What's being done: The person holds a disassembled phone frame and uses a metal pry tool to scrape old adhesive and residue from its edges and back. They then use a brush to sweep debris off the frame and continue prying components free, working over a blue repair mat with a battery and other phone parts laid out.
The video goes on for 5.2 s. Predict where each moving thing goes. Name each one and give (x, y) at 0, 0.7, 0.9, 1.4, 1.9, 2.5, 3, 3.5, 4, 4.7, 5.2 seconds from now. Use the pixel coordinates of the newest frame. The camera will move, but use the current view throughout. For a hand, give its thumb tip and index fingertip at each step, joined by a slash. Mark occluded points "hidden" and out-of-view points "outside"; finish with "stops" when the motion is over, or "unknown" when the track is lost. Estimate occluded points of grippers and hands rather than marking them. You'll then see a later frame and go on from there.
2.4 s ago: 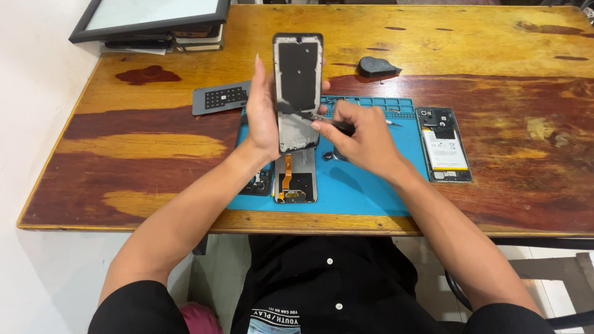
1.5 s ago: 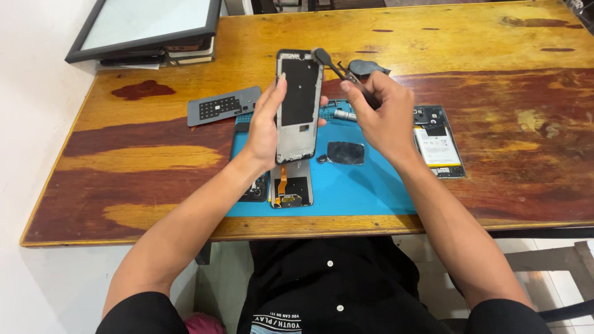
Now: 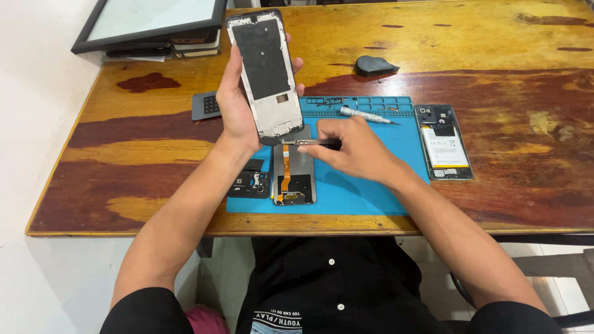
phone frame: (265, 76) (314, 112) (296, 96) (254, 68) (271, 75) (282, 86) (289, 94) (289, 93) (289, 93) (295, 101) (311, 113)
black cleaning brush: (301, 143) (342, 86) (357, 74) (338, 131) (351, 147) stops
metal pry tool: (314, 142) (347, 91) (365, 77) (351, 128) (334, 93) (375, 96) (362, 100) (364, 97) (365, 96) (363, 100) (364, 94)
left hand: (231, 47)/(276, 29) (300, 85)/(333, 89) (280, 69)/(312, 59) (257, 49)/(255, 23) (278, 57)/(277, 35) (293, 73)/(290, 49) (307, 84)/(304, 62) (308, 85)/(303, 62) (308, 85)/(304, 61) (311, 91)/(307, 69) (326, 106)/(323, 81)
right hand: (302, 151)/(332, 151) (343, 92)/(367, 111) (357, 80)/(374, 98) (343, 134)/(354, 127) (340, 99)/(339, 93) (363, 87)/(364, 85) (353, 93)/(346, 84) (355, 91)/(347, 83) (357, 90)/(350, 81) (354, 95)/(349, 85) (345, 96)/(344, 93)

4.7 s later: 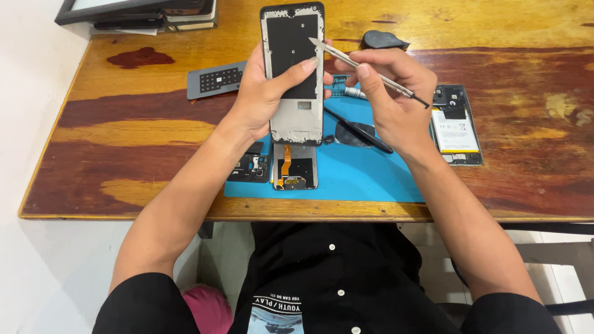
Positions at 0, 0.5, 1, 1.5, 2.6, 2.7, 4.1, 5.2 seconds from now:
phone frame: (294, 74) (312, 88) (318, 94) (318, 94) (318, 94) (319, 95) (321, 93) (322, 92)
left hand: (311, 63)/(308, 38) (328, 81)/(325, 52) (335, 87)/(333, 59) (333, 86)/(331, 59) (336, 88)/(333, 58) (335, 88)/(332, 57) (335, 86)/(333, 52) (336, 85)/(334, 52)
right hand: (359, 68)/(354, 56) (349, 69)/(348, 67) (346, 73)/(351, 75) stops

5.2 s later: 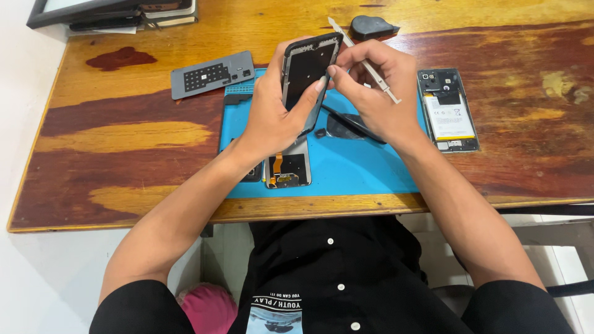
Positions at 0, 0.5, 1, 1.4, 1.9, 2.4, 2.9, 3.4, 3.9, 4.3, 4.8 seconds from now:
phone frame: (306, 89) (305, 89) (300, 89) (303, 90) (252, 61) (240, 58) (220, 46) (285, 79) (289, 85) (247, 55) (282, 79)
black cleaning brush: (347, 121) (347, 121) (347, 121) (347, 121) (331, 114) (330, 85) (306, 96) (325, 51) (317, 57) (301, 76) (327, 43)
metal pry tool: (364, 61) (363, 61) (361, 66) (362, 65) (353, 71) (344, 77) (330, 84) (359, 56) (352, 61) (337, 76) (366, 54)
left hand: (320, 82)/(315, 46) (320, 82)/(315, 52) (319, 82)/(313, 50) (320, 83)/(316, 54) (265, 28)/(261, 10) (182, 6)/outside outside (240, 33)/(304, 43) (241, 38)/(307, 49) (192, 17)/(257, 7) (237, 24)/(303, 37)
right hand: (332, 69)/(338, 67) (332, 69)/(335, 68) (331, 70)/(333, 67) (332, 68)/(335, 68) (328, 120)/(333, 106) (335, 91)/(335, 85) (311, 97)/(312, 92) (333, 58)/(340, 59) (323, 64)/(333, 68) (311, 81)/(323, 82) (336, 50)/(347, 56)

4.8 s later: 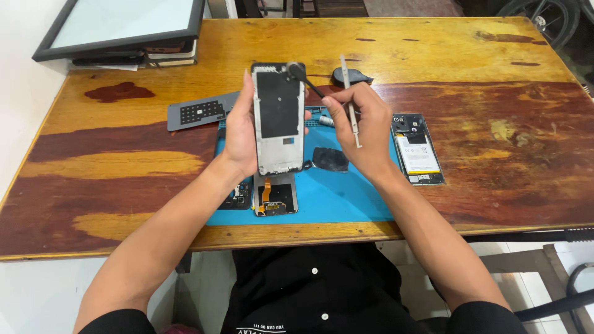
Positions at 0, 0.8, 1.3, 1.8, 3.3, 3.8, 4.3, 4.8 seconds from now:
phone frame: (278, 119) (214, 73) (229, 84) (267, 109) (264, 108) (248, 100) (259, 107) (209, 78)
black cleaning brush: (319, 92) (302, 124) (285, 149) (292, 132) (328, 94) (327, 90) (313, 106) (303, 125)
metal pry tool: (351, 102) (328, 123) (308, 147) (318, 132) (355, 95) (354, 98) (340, 108) (328, 123)
left hand: (243, 73)/(298, 86) (149, 47)/(210, 24) (172, 55)/(226, 37) (229, 76)/(280, 75) (246, 77)/(278, 73) (221, 59)/(268, 63) (229, 64)/(276, 71) (139, 43)/(197, 32)
right hand: (326, 97)/(335, 102) (305, 127)/(315, 127) (288, 154)/(295, 151) (295, 139)/(304, 134) (329, 99)/(337, 103) (327, 99)/(335, 100) (317, 110)/(326, 113) (305, 131)/(317, 130)

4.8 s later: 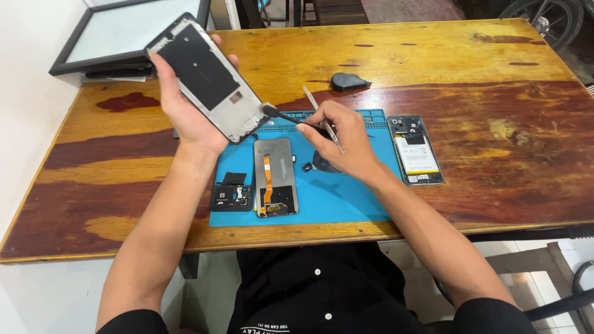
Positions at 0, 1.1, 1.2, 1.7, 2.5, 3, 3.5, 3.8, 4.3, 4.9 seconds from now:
phone frame: (209, 80) (233, 98) (236, 102) (262, 126) (282, 141) (265, 127) (255, 125) (252, 124) (252, 130) (253, 131)
black cleaning brush: (298, 122) (320, 132) (320, 135) (323, 149) (323, 149) (323, 149) (322, 146) (321, 143) (304, 114) (302, 120)
metal pry tool: (324, 121) (332, 123) (333, 125) (330, 122) (326, 118) (362, 86) hidden hidden hidden (323, 126)
left hand: (144, 49)/(198, 37) (216, 47)/(246, 55) (225, 52)/(252, 61) (296, 135)/(283, 90) (305, 135)/(290, 119) (284, 106)/(272, 106) (275, 99)/(259, 105) (272, 99)/(259, 103) (278, 108)/(262, 92) (278, 112)/(267, 89)
right hand: (302, 128)/(314, 127) (327, 134)/(327, 127) (329, 136)/(328, 128) (310, 116)/(322, 123) (310, 117)/(319, 126) (335, 94)/(336, 94) (327, 158)/(336, 149) (332, 148)/(336, 142) (315, 123)/(320, 123) (312, 128)/(316, 131)

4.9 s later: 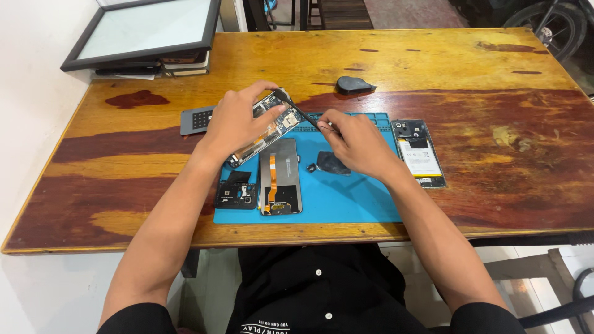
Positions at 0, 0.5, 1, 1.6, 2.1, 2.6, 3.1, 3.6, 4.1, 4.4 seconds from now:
black cleaning brush: (310, 119) (298, 126) (305, 122) (313, 112) (312, 112) (305, 124) (307, 118) (314, 112) (314, 115) (310, 115)
left hand: (286, 110)/(277, 87) (290, 120)/(284, 100) (293, 123)/(290, 102) (289, 116)/(277, 97) (289, 116)/(278, 102) (291, 126)/(285, 109) (286, 119)/(278, 105) (287, 116)/(275, 99) (287, 116)/(281, 102) (289, 115)/(283, 99)
right hand: (320, 126)/(323, 129) (312, 130)/(317, 133) (312, 131)/(326, 137) (319, 120)/(333, 129) (319, 121)/(331, 129) (315, 132)/(329, 140) (319, 128)/(332, 136) (321, 119)/(335, 128) stops

